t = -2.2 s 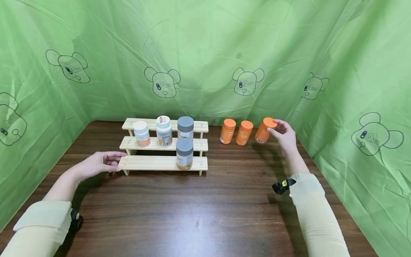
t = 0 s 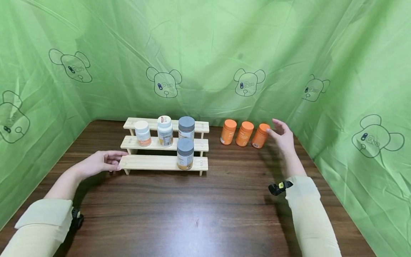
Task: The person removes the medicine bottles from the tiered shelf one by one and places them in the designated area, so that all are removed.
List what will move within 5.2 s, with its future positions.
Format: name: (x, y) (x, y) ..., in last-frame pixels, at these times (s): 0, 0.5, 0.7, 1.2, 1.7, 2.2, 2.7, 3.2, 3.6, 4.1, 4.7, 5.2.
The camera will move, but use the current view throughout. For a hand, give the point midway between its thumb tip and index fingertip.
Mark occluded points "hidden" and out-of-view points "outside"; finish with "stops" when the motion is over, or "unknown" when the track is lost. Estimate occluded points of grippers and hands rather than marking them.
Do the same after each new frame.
gray-capped medicine bottle: (186, 130) (186, 130) (186, 130) (186, 130) (186, 130) (186, 130) (186, 130) (186, 130) (186, 130) (186, 130) (188, 130) (196, 130)
right hand: (271, 124) (266, 119) (262, 118) (250, 116) (236, 115) (216, 115) (199, 117) (188, 118) (184, 120) (184, 121) (186, 122) (194, 120)

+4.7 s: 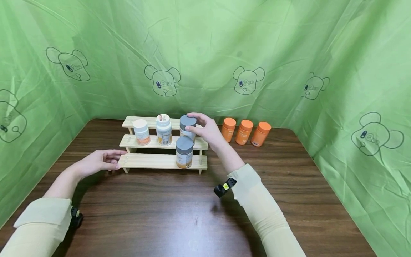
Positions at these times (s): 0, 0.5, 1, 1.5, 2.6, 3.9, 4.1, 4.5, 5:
gray-capped medicine bottle: (187, 128) (195, 128) (205, 130) (216, 131) (229, 138) (228, 144) stops
right hand: (185, 120) (193, 118) (203, 119) (216, 121) (230, 129) (230, 136) (230, 136) (230, 135) (232, 132)

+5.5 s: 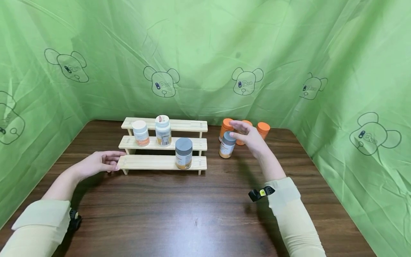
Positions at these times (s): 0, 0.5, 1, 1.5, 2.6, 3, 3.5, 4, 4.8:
white medicine bottle with printed cap: (163, 131) (163, 131) (163, 131) (163, 131) (163, 131) (163, 131) (163, 130) (163, 131) (172, 126)
right hand: (230, 128) (224, 123) (216, 117) (203, 114) (174, 115) (166, 117) (160, 119) (159, 121) (169, 114)

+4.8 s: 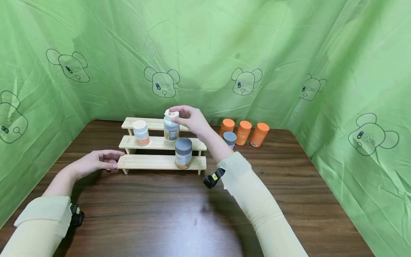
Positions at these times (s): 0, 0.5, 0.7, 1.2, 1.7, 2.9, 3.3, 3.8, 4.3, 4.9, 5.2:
white medicine bottle with printed cap: (171, 126) (184, 121) (189, 120) (200, 118) (215, 120) (247, 131) (247, 135) (246, 140) (244, 145) stops
right hand: (168, 114) (181, 109) (187, 108) (200, 106) (216, 107) (250, 121) (251, 126) (250, 132) (248, 137) stops

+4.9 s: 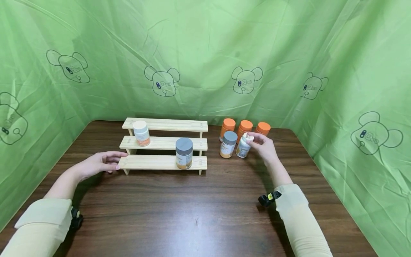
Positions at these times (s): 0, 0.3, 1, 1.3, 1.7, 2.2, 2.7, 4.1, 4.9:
right hand: (247, 137) (248, 136) (251, 126) (247, 122) (238, 118) (220, 112) (193, 111) (141, 123) (135, 130)

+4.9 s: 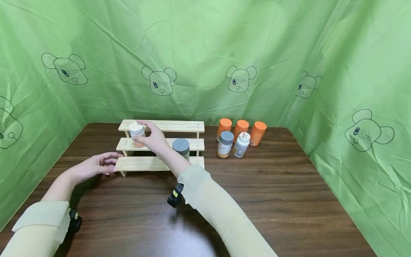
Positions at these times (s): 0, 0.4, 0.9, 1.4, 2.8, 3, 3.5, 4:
small white bottle with peach label: (137, 135) (138, 135) (139, 136) (140, 136) (160, 124) (167, 123) (188, 123) (212, 122)
right hand: (131, 129) (132, 130) (134, 131) (134, 130) (156, 114) (164, 113) (187, 113) (214, 114)

